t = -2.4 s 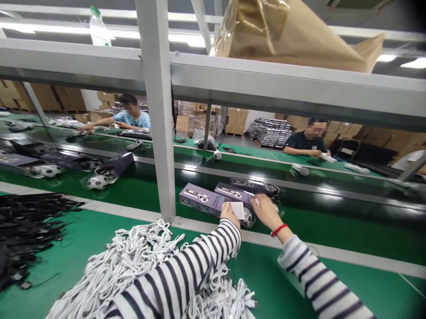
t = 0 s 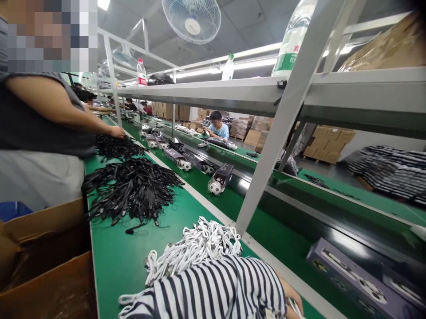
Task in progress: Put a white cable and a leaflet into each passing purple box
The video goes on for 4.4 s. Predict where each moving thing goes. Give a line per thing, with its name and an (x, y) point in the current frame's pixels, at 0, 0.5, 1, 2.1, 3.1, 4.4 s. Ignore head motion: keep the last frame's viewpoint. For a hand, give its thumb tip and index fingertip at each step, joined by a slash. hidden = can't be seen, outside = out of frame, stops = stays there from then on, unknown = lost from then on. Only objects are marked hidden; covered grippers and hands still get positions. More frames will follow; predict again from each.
white coiled cable: hidden (299, 312) hidden (296, 270) (277, 228) (283, 223)
white leaflet: hidden hidden (300, 253) (314, 252) (346, 262) (300, 210)
left hand: outside outside/(300, 308) unknown

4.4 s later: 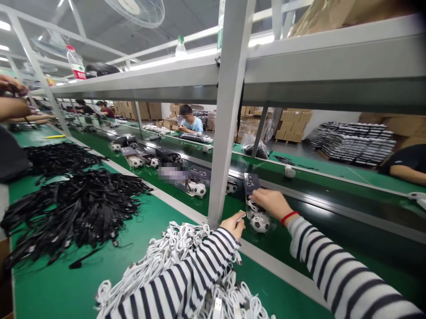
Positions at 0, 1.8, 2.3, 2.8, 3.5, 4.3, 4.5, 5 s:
white leaflet: (254, 200) (418, 267) stops
white leaflet: hidden hidden (313, 222) (265, 193) hidden hidden hidden hidden
white leaflet: hidden hidden hidden hidden outside (319, 244) (304, 220) (284, 226)
purple product box: (174, 177) (174, 177) (174, 177) (212, 186) (236, 199) (236, 205) (239, 205) (246, 208)

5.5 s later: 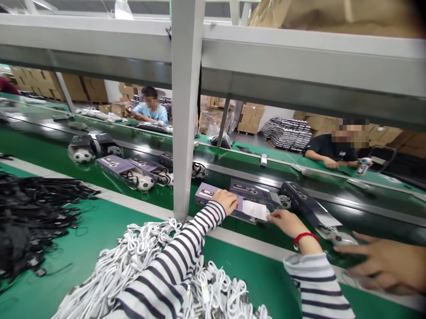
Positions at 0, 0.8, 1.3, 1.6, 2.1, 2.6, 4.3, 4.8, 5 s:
white leaflet: (255, 210) (270, 214) (293, 226) (293, 226) (293, 226) hidden hidden hidden hidden
purple product box: (230, 205) (247, 209) (263, 217) (263, 217) (263, 217) (263, 217) (263, 217) hidden hidden
white coiled cable: hidden hidden (241, 295) (239, 283) (233, 271) (227, 206) (234, 197) (248, 201) (248, 201)
white leaflet: hidden hidden outside outside outside (286, 208) hidden hidden hidden
white leaflet: hidden hidden hidden hidden hidden hidden (302, 296) (302, 315) (282, 286)
left hand: (238, 202)/(237, 204) (242, 205)/(243, 205) outside/(245, 278) (235, 297)/(242, 275) (232, 265)/(244, 254) (226, 195)/(224, 192) (235, 192)/(235, 192) outside/(283, 283) (285, 297)/(273, 275)
right hand: (268, 215)/(268, 219) (281, 221)/(278, 218) (346, 286)/(323, 258) outside (358, 318)/(353, 318) (293, 201)/(289, 203) (263, 209)/(261, 204) (296, 289)/(301, 289) (287, 272)/(286, 267)

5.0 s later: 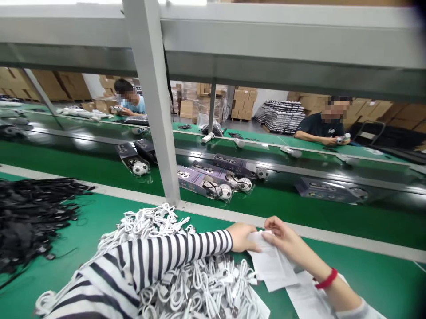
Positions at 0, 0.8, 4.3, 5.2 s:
white leaflet: (261, 246) (232, 225) (292, 198) (313, 204)
white coiled cable: hidden hidden (231, 255) (255, 266)
white leaflet: hidden (289, 271) (281, 282) (286, 290)
left hand: (263, 254)/(255, 240) (222, 222)/(225, 214) (237, 267)/(227, 254) (255, 269)/(254, 259)
right hand: (263, 235)/(264, 231) (284, 242)/(277, 244) (293, 201)/(296, 207) (289, 287)/(282, 271)

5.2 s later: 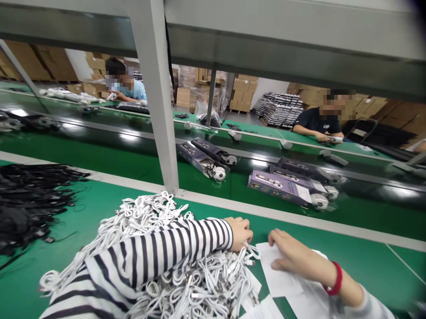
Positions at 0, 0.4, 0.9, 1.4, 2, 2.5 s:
white coiled cable: (249, 249) (254, 243) (236, 227) (243, 151) hidden hidden
white leaflet: (277, 269) (277, 245) (279, 227) (265, 209) (260, 224) (278, 200)
left hand: (249, 252)/(249, 243) (260, 258)/(247, 249) (239, 220)/(247, 224) (246, 150)/(245, 150) (250, 169)/(250, 161) (253, 178)/(250, 176)
right hand: (279, 266)/(273, 253) (278, 237)/(276, 238) (286, 211)/(274, 212) (268, 196)/(265, 204) (260, 212)/(257, 212) (286, 192)/(284, 196)

